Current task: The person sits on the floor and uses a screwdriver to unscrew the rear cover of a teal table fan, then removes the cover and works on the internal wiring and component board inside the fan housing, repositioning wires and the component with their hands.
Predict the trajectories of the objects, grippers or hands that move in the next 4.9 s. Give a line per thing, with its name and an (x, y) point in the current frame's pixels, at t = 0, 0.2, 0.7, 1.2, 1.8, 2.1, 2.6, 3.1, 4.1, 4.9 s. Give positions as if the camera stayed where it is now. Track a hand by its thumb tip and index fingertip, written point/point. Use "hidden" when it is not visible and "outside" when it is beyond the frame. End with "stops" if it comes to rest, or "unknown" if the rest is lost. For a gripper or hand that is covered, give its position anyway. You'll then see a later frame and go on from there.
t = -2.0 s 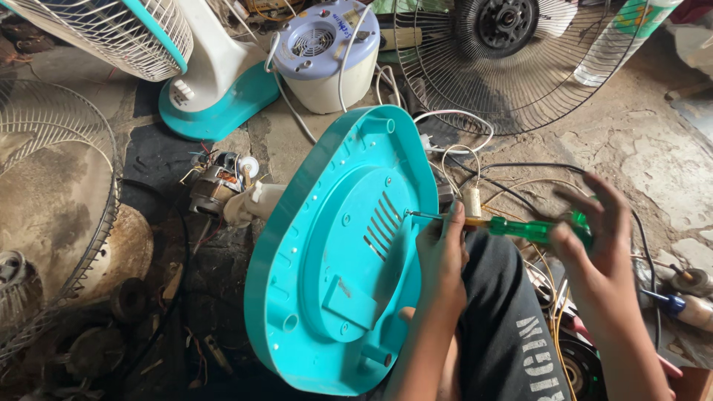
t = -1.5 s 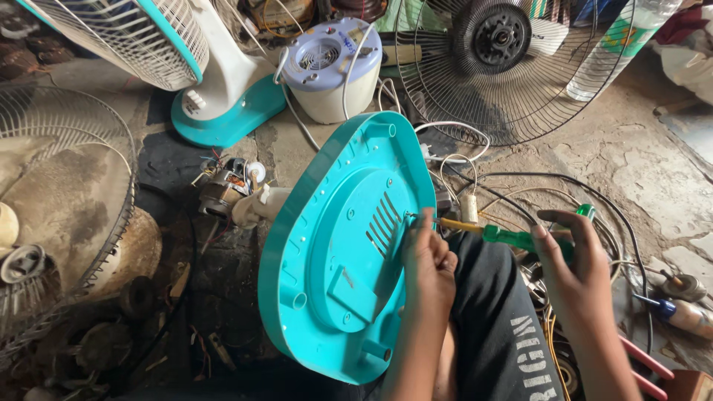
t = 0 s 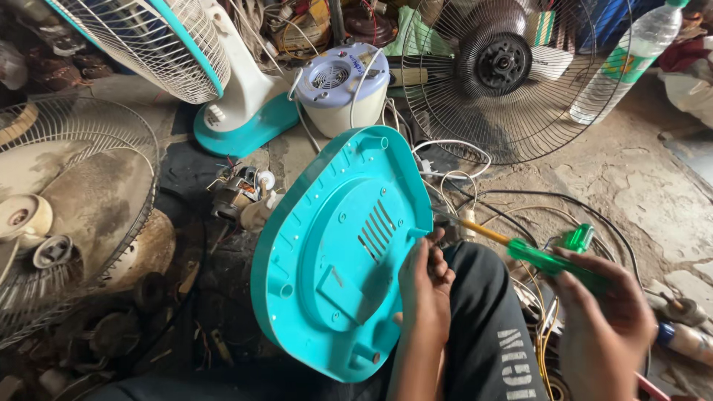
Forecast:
teal fan base cover: (340, 254) (337, 258) (337, 258) (337, 258) (357, 255) (358, 255) (360, 252) (341, 270) (346, 264) (348, 280)
green-handled screwdriver with yellow shaft: (521, 250) (482, 234) (470, 232) (467, 221) (463, 210) (462, 203) (461, 205) (445, 238) (453, 256) (459, 258)
left hand: (422, 238)/(435, 233) (411, 211)/(426, 214) (407, 209)/(416, 213) (405, 211)/(414, 223) (326, 165)/(319, 176) (326, 173)/(314, 170) (315, 181)/(305, 189) (292, 223)/(288, 211) (430, 272)/(432, 281) (429, 298)/(431, 304)
right hand: (572, 278)/(581, 261) (529, 259)/(540, 242) (516, 255)/(526, 239) (526, 235)/(524, 223) (572, 202)/(532, 241) (572, 195)/(535, 199) (586, 202)/(546, 199) (581, 232)/(518, 234) (489, 279)/(483, 259) (482, 275)/(476, 260)

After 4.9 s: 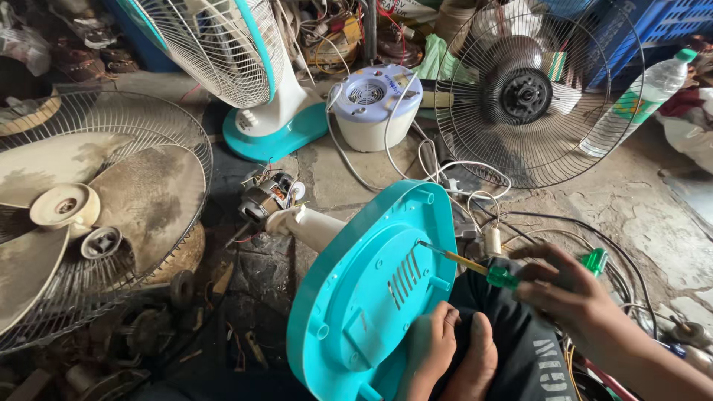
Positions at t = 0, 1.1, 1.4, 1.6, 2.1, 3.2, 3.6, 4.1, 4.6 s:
green-handled screwdriver with yellow shaft: (492, 273) (492, 290) (499, 269) (499, 283) (500, 272) (499, 276) (501, 268) (505, 262) (501, 269)
left hand: (455, 310)/(455, 317) (461, 311)/(459, 322) (461, 312)/(458, 323) (463, 312)/(459, 324) (465, 308)/(464, 316) (459, 236)/(476, 258) (448, 231)/(468, 254) (457, 239)/(458, 261) (455, 247)/(460, 249)
right hand: (516, 290)/(507, 276) (508, 293)/(504, 280) (526, 280)/(517, 269) (516, 285)/(513, 270) (528, 274)/(521, 253) (541, 282)/(527, 281) (547, 291)/(548, 266) (547, 288)/(563, 238) (598, 271)/(565, 257)

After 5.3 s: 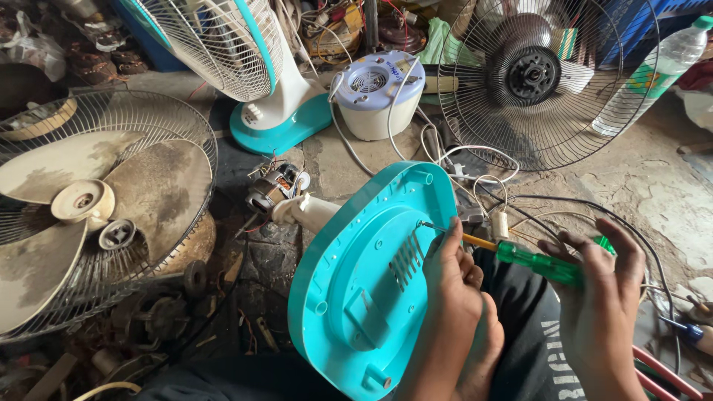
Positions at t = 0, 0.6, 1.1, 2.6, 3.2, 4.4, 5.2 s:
teal fan base cover: (370, 278) (370, 278) (370, 278) (614, 364) outside (642, 225) hidden
green-handled screwdriver with yellow shaft: (504, 251) (504, 251) (631, 267) hidden hidden (482, 388) (482, 388)
white fan housing with stand and wiring: (312, 212) (312, 212) (312, 212) (312, 212) (312, 212) (312, 212) (384, 282)
left hand: (455, 220)/(450, 245) (413, 227)/(425, 219) (444, 260)/(460, 262) (460, 399)/(489, 366) outside (339, 388)/(306, 352) (332, 327)/(324, 331)
right hand: (584, 253)/(596, 226) (531, 275)/(535, 222) (638, 301)/(658, 284) (644, 288)/(622, 275) (634, 369)/(614, 347) (581, 272)/(576, 264) (579, 293)/(579, 283)

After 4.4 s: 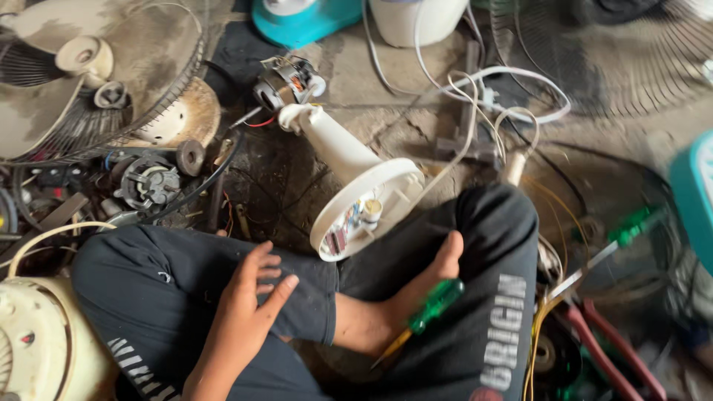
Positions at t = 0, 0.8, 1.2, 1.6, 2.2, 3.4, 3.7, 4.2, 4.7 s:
white fan housing with stand and wiring: (359, 198) (341, 190) (297, 115) (266, 88) (256, 101) (258, 104) stops
left hand: (292, 280)/(271, 242) (294, 226)/(289, 228) (222, 132)/(233, 141) (191, 106)/(215, 120) (191, 122)/(210, 142) (195, 119)/(214, 145) stops
right hand: (602, 244)/(603, 236) (589, 265)/(596, 256) (544, 208)/(557, 194) (494, 191)/(496, 180) (256, 110)/(250, 90) (307, 103)/(314, 101) (299, 111)/(305, 108) (294, 94)/(286, 82) (272, 90)/(252, 71)

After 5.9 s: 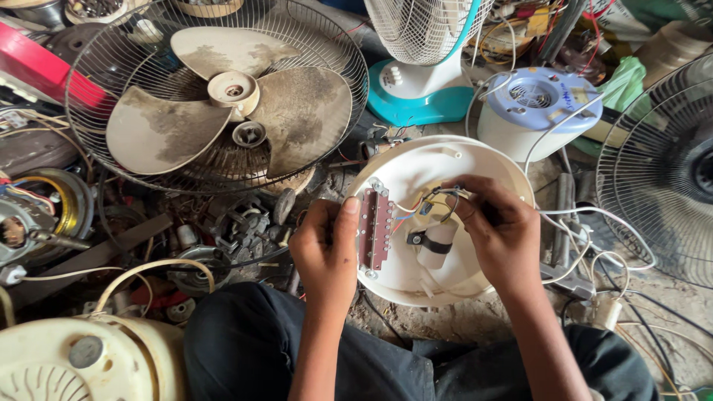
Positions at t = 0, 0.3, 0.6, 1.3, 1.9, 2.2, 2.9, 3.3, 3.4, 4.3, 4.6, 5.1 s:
white fan housing with stand and wiring: (441, 221) (431, 219) (430, 214) (414, 213) (418, 219) (417, 212) (424, 212) (426, 211) (428, 212) (428, 213) (428, 213) (433, 210)
white power cord: (560, 275) (560, 275) (560, 275) (543, 272) (553, 357) (550, 351) (505, 342) (528, 348) (529, 344) (511, 336) stops
left hand: (350, 202)/(348, 225) (342, 202)/(344, 226) (331, 202)/(337, 224) (311, 208)/(325, 220) (319, 208)/(328, 224) (316, 207)/(328, 227) (322, 208)/(334, 227) (324, 207)/(335, 229) (325, 207)/(335, 228) (324, 210)/(336, 227) (325, 209)/(337, 228) (333, 202)/(339, 215)
right hand: (452, 204)/(452, 186) (523, 211)/(523, 174) (617, 275)/(531, 213) (517, 294)/(534, 283) (438, 324)/(445, 319) (455, 313)/(453, 310) (413, 323)/(415, 311) (444, 300)/(449, 292) (448, 299)/(454, 292) (429, 332)/(400, 269) (442, 304)/(383, 254) (492, 295)/(409, 253)

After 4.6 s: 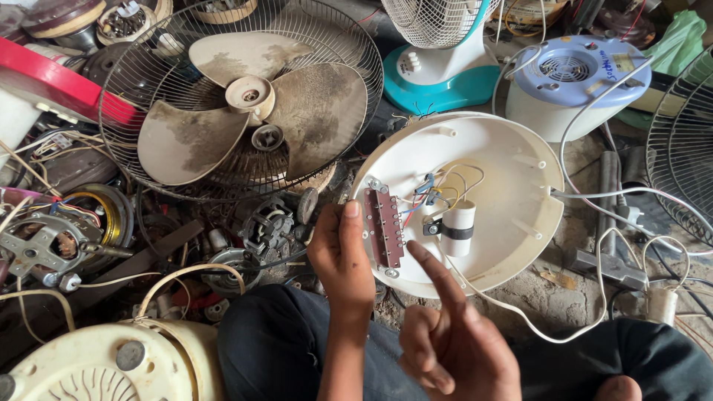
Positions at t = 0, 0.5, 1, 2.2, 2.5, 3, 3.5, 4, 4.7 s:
left hand: (348, 207)/(361, 225) (356, 198)/(363, 212) (357, 200)/(369, 210) (352, 203)/(362, 226) (351, 204)/(363, 224) (354, 207)/(363, 226) (357, 212)/(366, 228) (357, 213)/(367, 227) (348, 213)/(359, 233)
right hand: (477, 304)/(411, 251) (533, 291)/(439, 248) (536, 290)/(442, 246) (522, 287)/(440, 250) (521, 286)/(440, 251) (547, 289)/(494, 265) (466, 315)/(477, 265) (424, 278)/(442, 209) (440, 290)/(456, 225)

